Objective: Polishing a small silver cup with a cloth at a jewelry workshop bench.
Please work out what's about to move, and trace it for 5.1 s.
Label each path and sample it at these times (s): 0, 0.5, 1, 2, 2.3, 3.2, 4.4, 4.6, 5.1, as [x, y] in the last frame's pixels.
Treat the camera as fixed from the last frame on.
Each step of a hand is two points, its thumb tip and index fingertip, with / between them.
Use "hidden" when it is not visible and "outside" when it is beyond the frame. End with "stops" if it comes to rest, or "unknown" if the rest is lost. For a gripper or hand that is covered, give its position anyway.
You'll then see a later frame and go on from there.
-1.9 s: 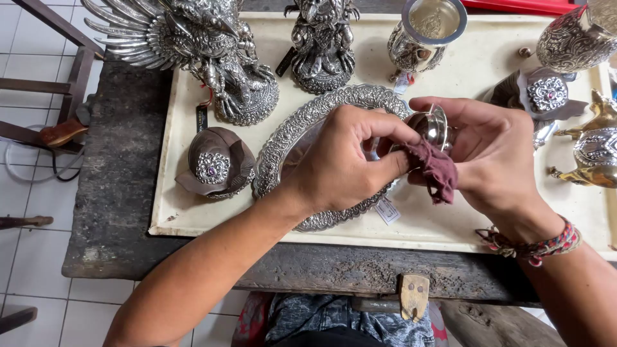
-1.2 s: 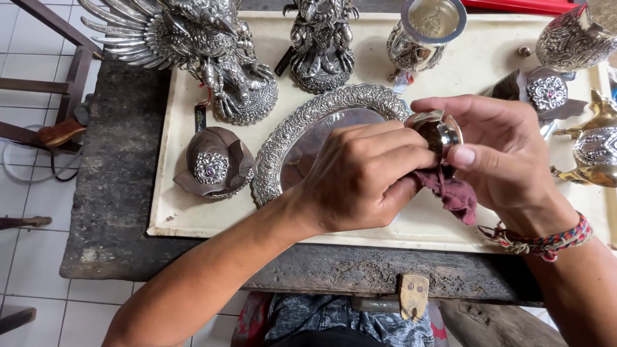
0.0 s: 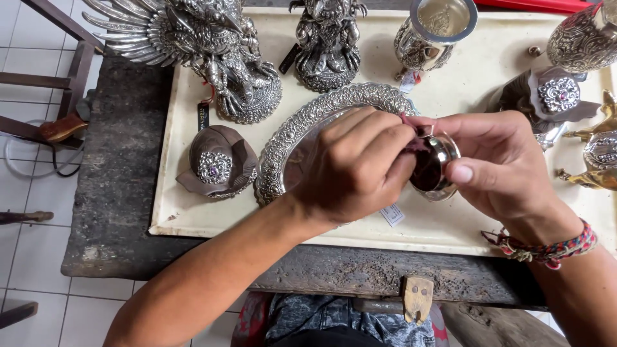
small round ornate silver lid: [435, 162] [425, 153] [426, 158] [411, 134] [416, 139] [457, 143] [426, 142] [407, 136] [413, 149]
maroon polishing cloth: [415, 143] [408, 129] [400, 169] [390, 126] [399, 122] [415, 131] [400, 129] [397, 115] [412, 126]
left hand: [403, 136]/[408, 136] [392, 132]/[402, 131] [421, 161]/[409, 172] [408, 130]/[408, 124] [392, 120]/[403, 111] [402, 114]/[412, 114] [393, 125]/[411, 103] [397, 117]/[415, 99] [392, 119]/[426, 119]
right hand: [451, 175]/[424, 123] [413, 194]/[427, 112] [408, 192]/[430, 133] [423, 147]/[438, 133] [432, 136]/[437, 132] [489, 124]/[468, 129] [448, 126]/[442, 138] [432, 139]/[425, 148] [433, 136]/[413, 158]

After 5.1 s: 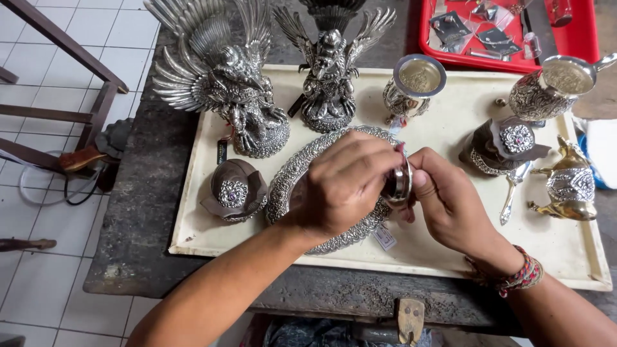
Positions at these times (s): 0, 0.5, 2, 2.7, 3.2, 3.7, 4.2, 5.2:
small round ornate silver lid: [400, 181] [396, 177] [420, 148] [422, 156] [412, 159] [425, 155] [422, 157] [418, 156]
maroon polishing cloth: [396, 162] [382, 163] [405, 148] [404, 154] [397, 150] [377, 139] [398, 150] [388, 172]
left hand: [381, 157]/[406, 157] [376, 160]/[391, 151] [407, 165]/[405, 149] [397, 173]/[409, 165] [397, 166]/[404, 157] [381, 148]/[385, 146] [397, 156]/[399, 144] [393, 155]/[393, 152]
right hand: [415, 170]/[401, 189] [420, 172]/[407, 186] [427, 157]/[439, 162] [423, 163]/[436, 170] [415, 165]/[428, 175] [437, 156]/[445, 166] [426, 162]/[439, 172] [418, 173]/[432, 133]

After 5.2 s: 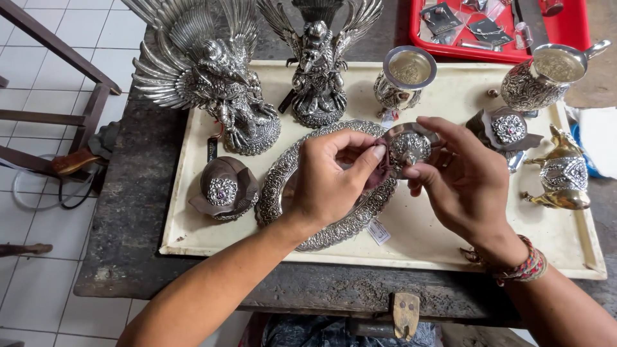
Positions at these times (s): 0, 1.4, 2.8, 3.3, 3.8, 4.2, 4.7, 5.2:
small round ornate silver lid: [408, 149] [403, 159] [396, 179] [400, 167] [407, 156] [403, 158] [391, 164] [416, 143]
maroon polishing cloth: [378, 166] [377, 167] [376, 180] [378, 172] [383, 160] [380, 167] [362, 149] [390, 161]
left hand: [382, 149]/[383, 146] [380, 153]/[381, 164] [389, 163]/[381, 168] [384, 154]/[382, 159] [386, 148]/[378, 161] [384, 151]/[375, 165] [363, 127]/[368, 131] [393, 153]/[381, 164]
right hand: [408, 166]/[422, 125] [386, 180]/[411, 146] [379, 203]/[386, 152] [384, 190]/[391, 151] [395, 172]/[414, 140] [393, 176]/[403, 143] [388, 181]/[396, 144] [410, 156]/[428, 128]

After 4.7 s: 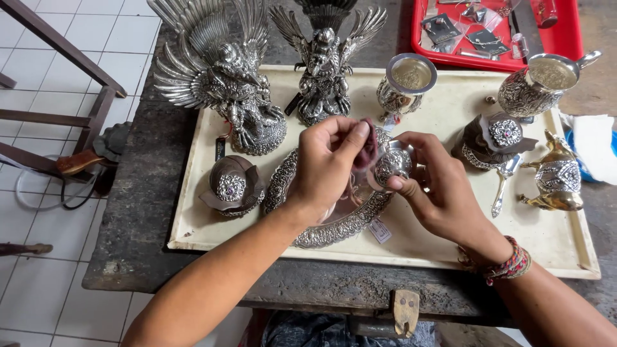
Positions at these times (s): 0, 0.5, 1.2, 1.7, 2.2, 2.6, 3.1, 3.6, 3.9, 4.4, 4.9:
small round ornate silver lid: [393, 165] [417, 146] [404, 162] [415, 150] [417, 149] [393, 179] [420, 147] [410, 155] [416, 148] [402, 159] [410, 149]
maroon polishing cloth: [365, 150] [393, 162] [380, 161] [392, 158] [392, 158] [375, 163] [392, 156] [388, 154] [390, 157] [383, 147] [387, 154]
left hand: [367, 129]/[371, 134] [395, 154]/[384, 165] [384, 149]/[380, 155] [395, 159]/[382, 171] [394, 159]/[376, 176] [392, 156]/[378, 166] [396, 153]/[393, 153] [389, 147]/[383, 154] [390, 157]/[386, 165] [387, 145]/[375, 160] [390, 154]/[376, 168]
right hand: [390, 181]/[398, 146] [411, 158]/[429, 131] [395, 185]/[405, 124] [408, 159]/[427, 144] [411, 156]/[427, 146] [382, 195]/[381, 160] [408, 163]/[430, 146] [398, 168]/[409, 146] [415, 158]/[420, 138] [393, 175]/[404, 154] [406, 159]/[415, 152]

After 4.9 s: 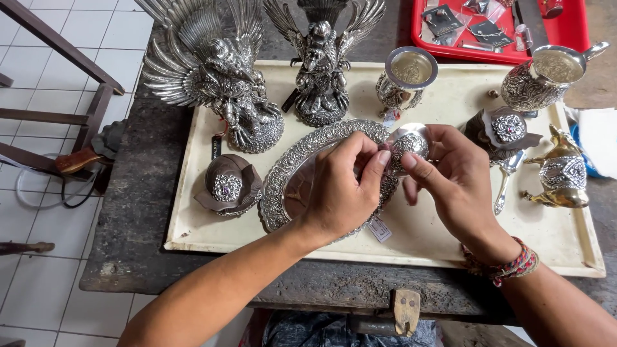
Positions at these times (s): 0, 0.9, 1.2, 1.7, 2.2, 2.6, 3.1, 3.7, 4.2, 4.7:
small round ornate silver lid: [408, 147] [408, 144] [403, 153] [412, 145] [397, 167] [410, 155] [409, 145] [413, 169] [416, 176] [412, 160]
maroon polishing cloth: [384, 152] [385, 153] [382, 147] [391, 172] [378, 160] [385, 162] [389, 157] [384, 155] [402, 166] [400, 166]
left hand: [386, 151]/[373, 166] [388, 154]/[373, 168] [384, 145]/[370, 159] [391, 159]/[373, 172] [383, 151]/[369, 164] [388, 149]/[372, 161] [393, 157]/[377, 171] [400, 159]/[391, 129] [406, 164]/[404, 158] [397, 170]/[395, 156]
right hand: [404, 157]/[413, 149] [408, 153]/[411, 140] [398, 162]/[408, 150] [412, 152]/[412, 141] [385, 181]/[388, 157] [402, 167]/[427, 140] [409, 160]/[417, 131] [421, 154]/[405, 173] [412, 150]/[410, 175] [431, 146]/[405, 145]

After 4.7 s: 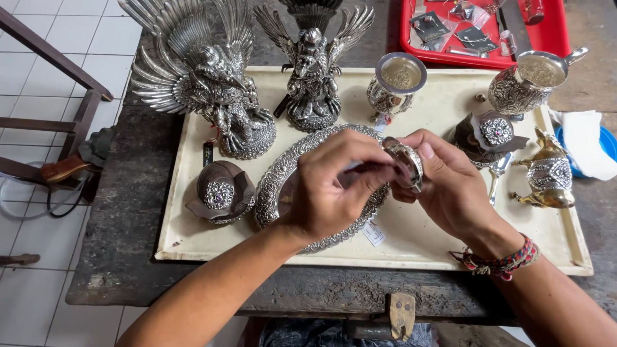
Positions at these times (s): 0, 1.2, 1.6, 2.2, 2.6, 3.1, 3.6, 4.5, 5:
small round ornate silver lid: [405, 164] [395, 162] [392, 166] [382, 181] [392, 163] [408, 162] [402, 180] [395, 171] [389, 176]
maroon polishing cloth: [393, 171] [381, 172] [370, 178] [360, 181] [373, 172] [389, 181] [385, 162] [382, 157] [373, 165]
left hand: [391, 175]/[388, 161] [383, 165]/[373, 174] [379, 157]/[369, 171] [374, 156]/[357, 169] [379, 157]/[371, 162] [400, 182]/[392, 172] [388, 165]/[399, 153] [369, 151]/[373, 146] [378, 163]/[371, 176]
right hand: [423, 150]/[398, 150] [412, 165]/[405, 149] [405, 173]/[403, 156] [389, 185]/[384, 166] [411, 176]/[405, 149] [412, 167]/[412, 161] [410, 173]/[396, 160] [411, 194]/[386, 146] [388, 220]/[392, 164]

